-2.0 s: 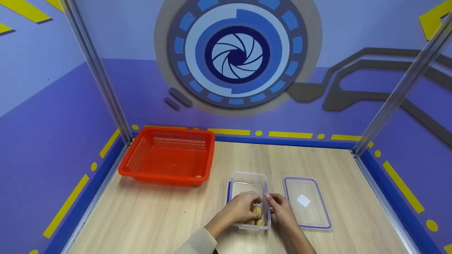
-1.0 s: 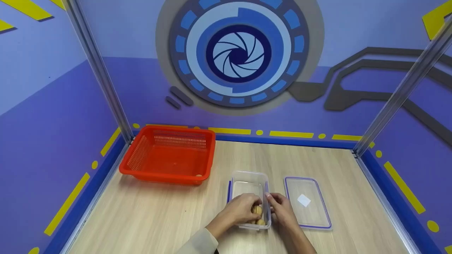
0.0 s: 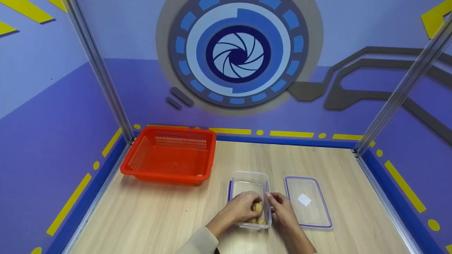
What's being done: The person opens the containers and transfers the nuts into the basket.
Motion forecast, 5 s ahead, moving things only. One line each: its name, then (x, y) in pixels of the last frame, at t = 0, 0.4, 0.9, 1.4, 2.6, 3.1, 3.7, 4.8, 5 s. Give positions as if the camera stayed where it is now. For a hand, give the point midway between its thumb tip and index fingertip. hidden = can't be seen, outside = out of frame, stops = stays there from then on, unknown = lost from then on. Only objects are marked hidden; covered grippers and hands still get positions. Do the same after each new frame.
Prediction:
light brown walnut: (258, 207) (258, 204) (241, 185) (218, 167) (203, 162) (203, 162) (202, 164) hidden hidden
left hand: (262, 210) (262, 206) (246, 187) (223, 169) (208, 163) (207, 163) (207, 164) (207, 160) (211, 158)

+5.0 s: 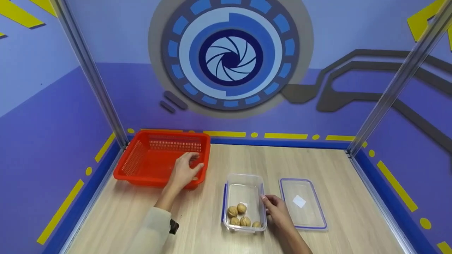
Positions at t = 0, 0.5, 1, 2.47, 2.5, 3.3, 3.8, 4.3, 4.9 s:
left hand: (205, 162) (227, 170) (242, 189) (248, 208) stops

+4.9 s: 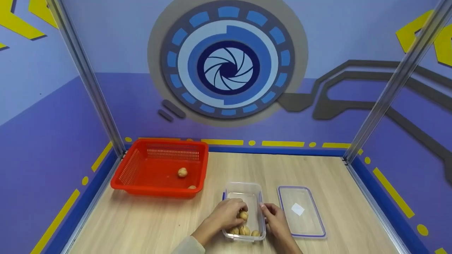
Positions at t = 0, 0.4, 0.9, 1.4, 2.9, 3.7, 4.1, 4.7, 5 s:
light brown walnut: (243, 215) (243, 215) (244, 213) (237, 201) (191, 175) stops
left hand: (247, 218) (247, 218) (249, 216) (242, 204) (196, 177) (197, 178) (197, 179) (197, 175) (203, 172)

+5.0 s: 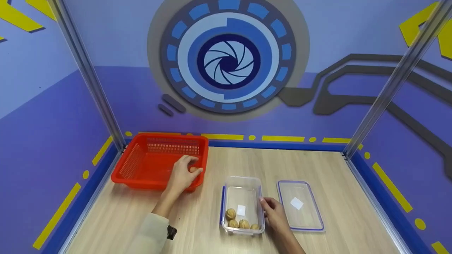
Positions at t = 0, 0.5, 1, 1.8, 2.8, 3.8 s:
left hand: (203, 166) (225, 172) (237, 190) (241, 208) (239, 211) (235, 212)

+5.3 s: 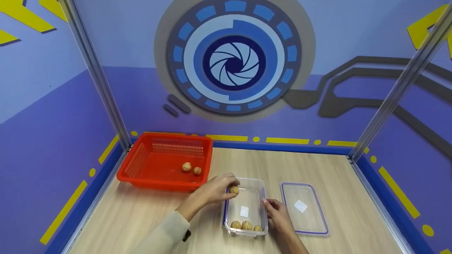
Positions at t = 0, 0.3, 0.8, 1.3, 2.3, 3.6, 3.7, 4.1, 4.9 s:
light brown walnut: (234, 190) (227, 182) (213, 170) (200, 165) (197, 168) (197, 170) (198, 169) (197, 170) (194, 171)
left hand: (241, 192) (234, 183) (220, 172) (207, 165) (203, 168) (203, 169) (204, 169) (202, 168) (221, 171)

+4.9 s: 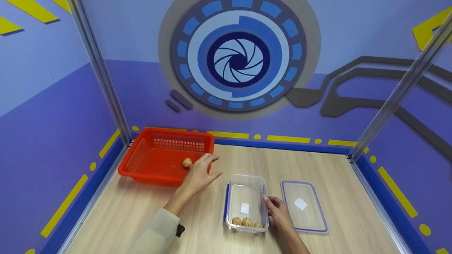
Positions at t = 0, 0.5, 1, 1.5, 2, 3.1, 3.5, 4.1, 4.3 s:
light brown walnut: (248, 222) (248, 222) (248, 222) hidden hidden (249, 222) (249, 221) (249, 205) (245, 195)
left hand: (223, 167) (242, 180) (255, 197) (264, 214) (261, 218) (256, 225) (256, 224) (257, 208) (253, 198)

